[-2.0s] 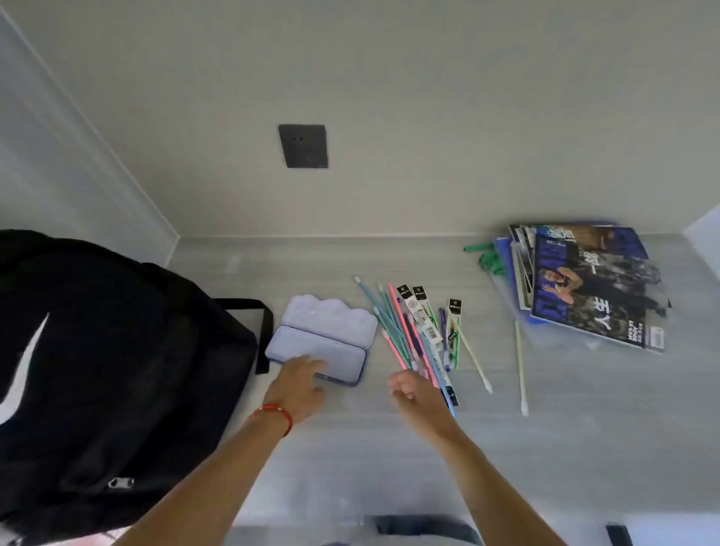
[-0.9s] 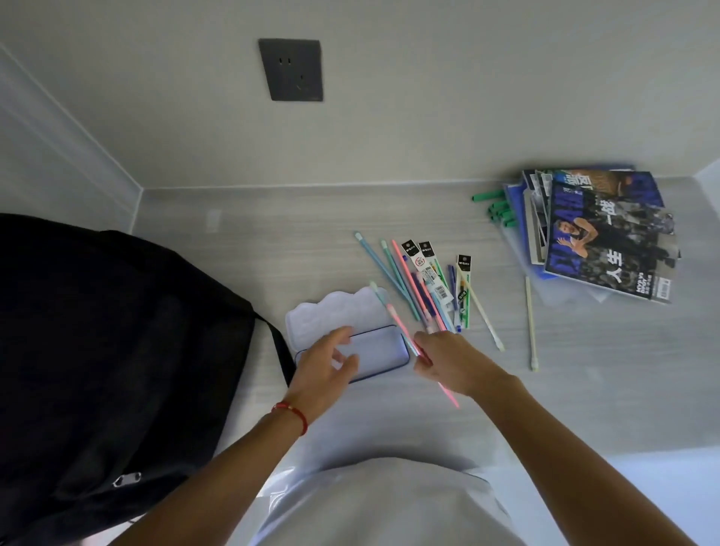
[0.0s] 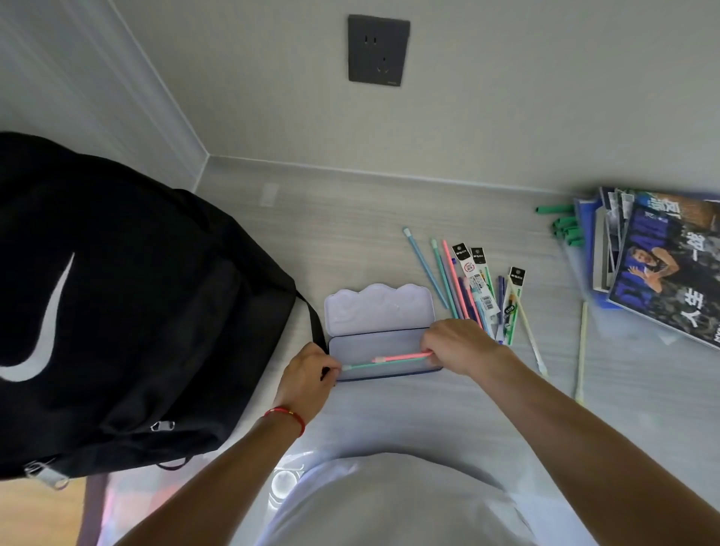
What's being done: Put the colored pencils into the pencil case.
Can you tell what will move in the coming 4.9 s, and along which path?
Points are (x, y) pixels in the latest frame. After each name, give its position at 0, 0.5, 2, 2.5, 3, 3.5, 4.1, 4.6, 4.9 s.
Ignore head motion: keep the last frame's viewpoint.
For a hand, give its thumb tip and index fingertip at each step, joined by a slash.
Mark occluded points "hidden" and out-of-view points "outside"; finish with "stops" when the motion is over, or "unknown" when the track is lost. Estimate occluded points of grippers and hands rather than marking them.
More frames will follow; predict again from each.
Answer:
pink and green pencil pair: (403, 359) (382, 362) (412, 373) stops
blue and teal pencil pair: (434, 274) (434, 274) (435, 282) (447, 295) (396, 322) (420, 348) (407, 354) (417, 362) (417, 362)
left hand: (332, 368)/(339, 374) (340, 366)/(339, 374) (347, 354)/(357, 350) (377, 338)/(387, 338) (374, 346)/(379, 353) (383, 353)/(390, 340) (372, 354)/(374, 347) (351, 360)/(359, 354) (361, 372)/(364, 361)
right hand: (437, 351)/(437, 352) (400, 345)/(401, 345) (459, 320)/(455, 315) (457, 327)/(459, 340) (405, 341)/(409, 337) (442, 335)/(439, 329) (433, 346)/(424, 344) (447, 349)/(438, 344) (454, 347)/(453, 338)

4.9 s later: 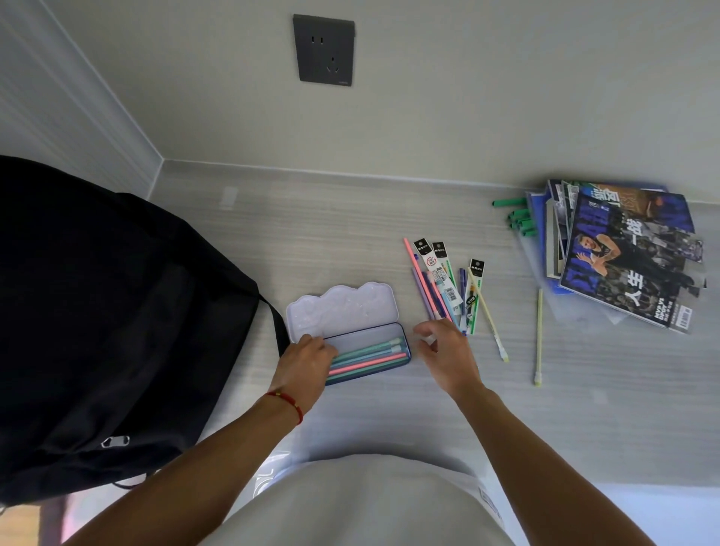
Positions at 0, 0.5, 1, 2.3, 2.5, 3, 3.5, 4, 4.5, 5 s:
lavender pencil case: (348, 332) (346, 334) (366, 329) stops
pink pencil: (422, 279) (422, 279) (433, 309) (384, 333) (377, 333) (375, 336) (373, 338) stops
blue pencil: (460, 334) (460, 334) (460, 334) (460, 334) (460, 334) (460, 334) (460, 334) (460, 334) (460, 334) (461, 320)
left hand: (329, 371)/(332, 360) (302, 351)/(305, 340) (316, 351)/(326, 335) (337, 340)/(337, 345) (330, 337)/(333, 344) (329, 342)/(331, 347) (330, 346)/(330, 342) (326, 345)/(323, 343) (329, 346)/(326, 344) (324, 347)/(322, 339)
right hand: (419, 339)/(418, 331) (431, 315)/(442, 309) (434, 346)/(445, 341) (415, 323)/(415, 325) (416, 329)/(417, 329) (413, 324)/(413, 323) (417, 334)/(417, 327) (410, 333)/(410, 329) (415, 331)/(417, 332) (448, 327)/(463, 324)

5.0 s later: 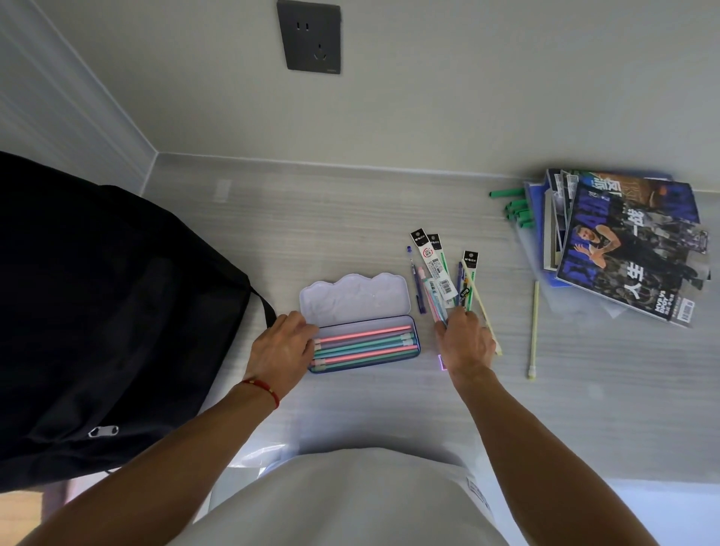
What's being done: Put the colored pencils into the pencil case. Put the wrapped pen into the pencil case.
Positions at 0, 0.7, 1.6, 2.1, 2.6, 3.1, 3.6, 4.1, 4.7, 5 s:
pink pencil: (432, 304) (370, 337) (365, 333) (325, 302) (336, 324) (365, 332) (375, 334) stops
blue pencil: (442, 312) (382, 360) (377, 326) (360, 327) stops
pale yellow pencil: (484, 313) (484, 313) (484, 313) (484, 313) (484, 313) (484, 313) (480, 307) (506, 305) (491, 328) (483, 320)
pale yellow pencil: (533, 329) (533, 329) (533, 329) (533, 329) (533, 329) (533, 329) (533, 329) (536, 327) (501, 330) (473, 333)
left hand: (315, 340)/(313, 332) (376, 326)/(386, 336) (351, 331)/(347, 339) (311, 309)/(313, 309) (328, 326)/(333, 324) (347, 341)/(350, 329) (340, 349)/(338, 332) (343, 337)/(341, 328) (369, 341)/(373, 330) (373, 343)/(380, 332)
right hand: (440, 321)/(456, 318) (371, 345)/(377, 358) (402, 323)/(403, 319) (410, 319)/(406, 319) (427, 316)/(422, 310) (408, 325)/(404, 321) (481, 330)/(493, 320) (514, 342)/(518, 338) (507, 356)/(508, 350) (496, 347)/(495, 340)

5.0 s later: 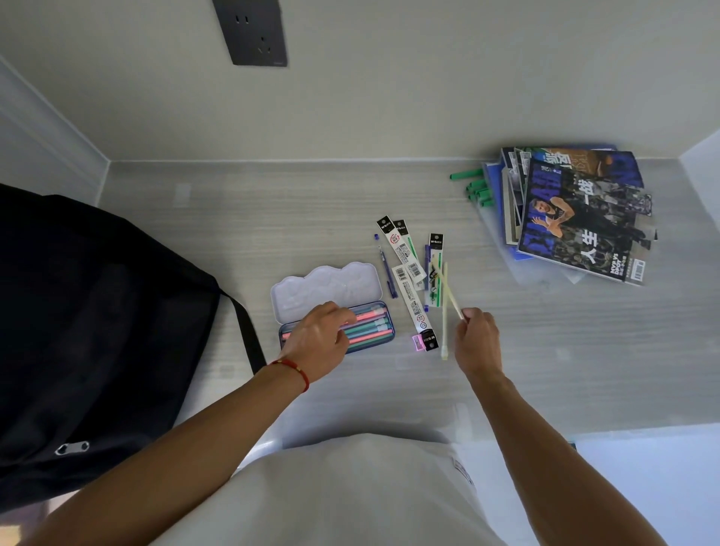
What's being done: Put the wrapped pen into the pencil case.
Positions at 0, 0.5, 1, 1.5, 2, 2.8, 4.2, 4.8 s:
pale yellow pencil: (452, 298) (435, 293) (355, 335) (344, 331) (345, 341) stops
pale yellow pencil: (444, 312) (442, 301) (355, 337) (344, 338) (344, 348) stops
dark blue pen: (426, 277) (426, 277) (426, 277) (426, 277) (426, 277) (426, 274) (386, 262) (394, 270)
left hand: (347, 331)/(352, 319) (345, 337)/(351, 327) (326, 343)/(335, 325) (309, 348)/(314, 329) (307, 349)/(313, 343) (315, 347)/(316, 345) (312, 353)/(318, 346) (341, 353)/(346, 342)
right hand: (467, 322)/(466, 316) (446, 317)/(452, 323) (362, 339)/(362, 340) (375, 330)/(372, 321) (388, 331)/(381, 324) (420, 303)/(424, 298) (395, 288)/(401, 296) (402, 298)/(407, 308)

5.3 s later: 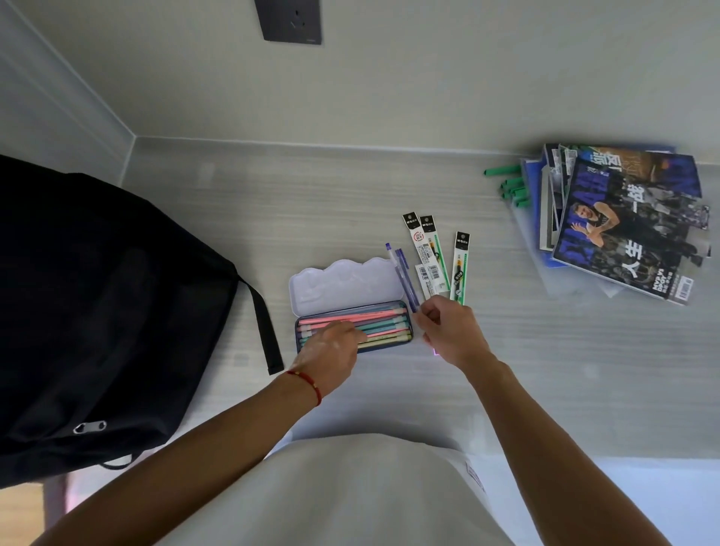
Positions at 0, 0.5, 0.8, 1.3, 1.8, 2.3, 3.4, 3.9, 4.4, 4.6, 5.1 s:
dark blue pen: (401, 277) (362, 326) (348, 333) (354, 331) (354, 331) (354, 331) hidden hidden hidden hidden hidden
dark blue pen: (409, 280) (366, 329) (349, 336) (352, 338) (352, 338) (352, 338) hidden hidden hidden hidden hidden
wrapped pen: (421, 301) (421, 301) (421, 301) (421, 301) (421, 301) (421, 301) (435, 310) (354, 322) (322, 353) (322, 367) (346, 316)
wrapped pen: (435, 252) (435, 252) (435, 252) (435, 252) (435, 252) (435, 252) (444, 256) (402, 315) (361, 330) (359, 339) (369, 321)
wrapped pen: (424, 248) (424, 248) (424, 248) (424, 248) (424, 248) (424, 248) (436, 248) (401, 270) (379, 258) stops
left hand: (357, 341)/(364, 333) (300, 335)/(309, 314) (313, 346)/(319, 323) (311, 335)/(316, 331) (323, 337)/(321, 322) (321, 342)/(320, 327) (399, 313)/(395, 302) (352, 321)/(361, 330) (344, 340)/(352, 353) (347, 351)/(358, 360) (319, 325)/(324, 314)
right hand: (418, 314)/(421, 320) (397, 334)/(402, 332) (378, 330)/(381, 328) (401, 317)/(396, 311) (403, 309)/(401, 308) (418, 300)/(416, 296) (438, 273)/(440, 282) (394, 321)/(393, 326) (367, 326)/(377, 332) (378, 331)/(382, 317) (392, 309)/(399, 319)

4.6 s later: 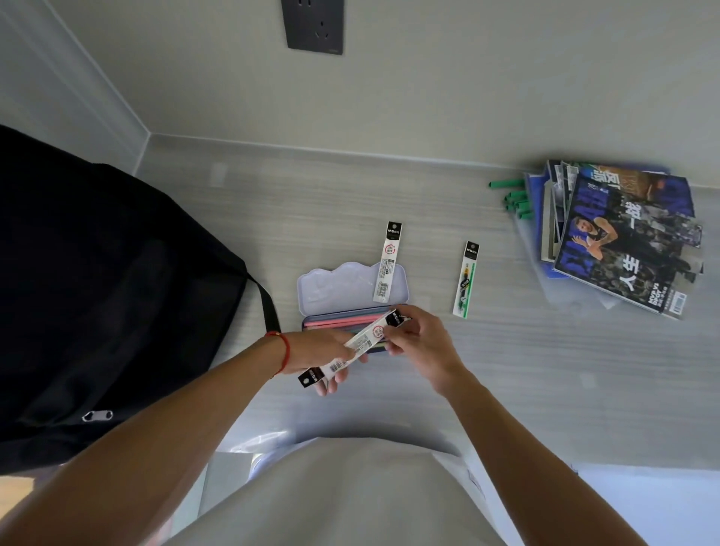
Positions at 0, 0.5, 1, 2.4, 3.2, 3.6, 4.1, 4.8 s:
wrapped pen: (341, 358) (360, 314) (360, 314) hidden (357, 324) (357, 324) hidden hidden
wrapped pen: (367, 339) (376, 321) (365, 326) (361, 335) (361, 335) (361, 335) (361, 335) hidden
wrapped pen: (387, 262) (387, 262) (387, 262) (359, 318) stops
wrapped pen: (466, 279) (466, 279) (466, 279) (466, 279) (457, 275) (370, 302) (365, 326) (365, 331)
small pink eraser: (428, 351) (428, 351) (428, 351) (428, 351) (428, 351) hidden hidden (422, 325)
left hand: (354, 350)/(364, 360) (326, 324)/(331, 314) (331, 323)/(332, 313) (328, 345)/(339, 325) (330, 329)/(338, 316) (293, 311)/(304, 292) (326, 354)/(338, 329) (330, 347)/(341, 326)
right hand: (385, 332)/(388, 319) (398, 311)/(405, 322) (387, 319)/(398, 303) (390, 329)/(377, 321) (459, 295)/(473, 295) (414, 308)/(406, 308) (413, 331)/(410, 322) (417, 337)/(421, 321)

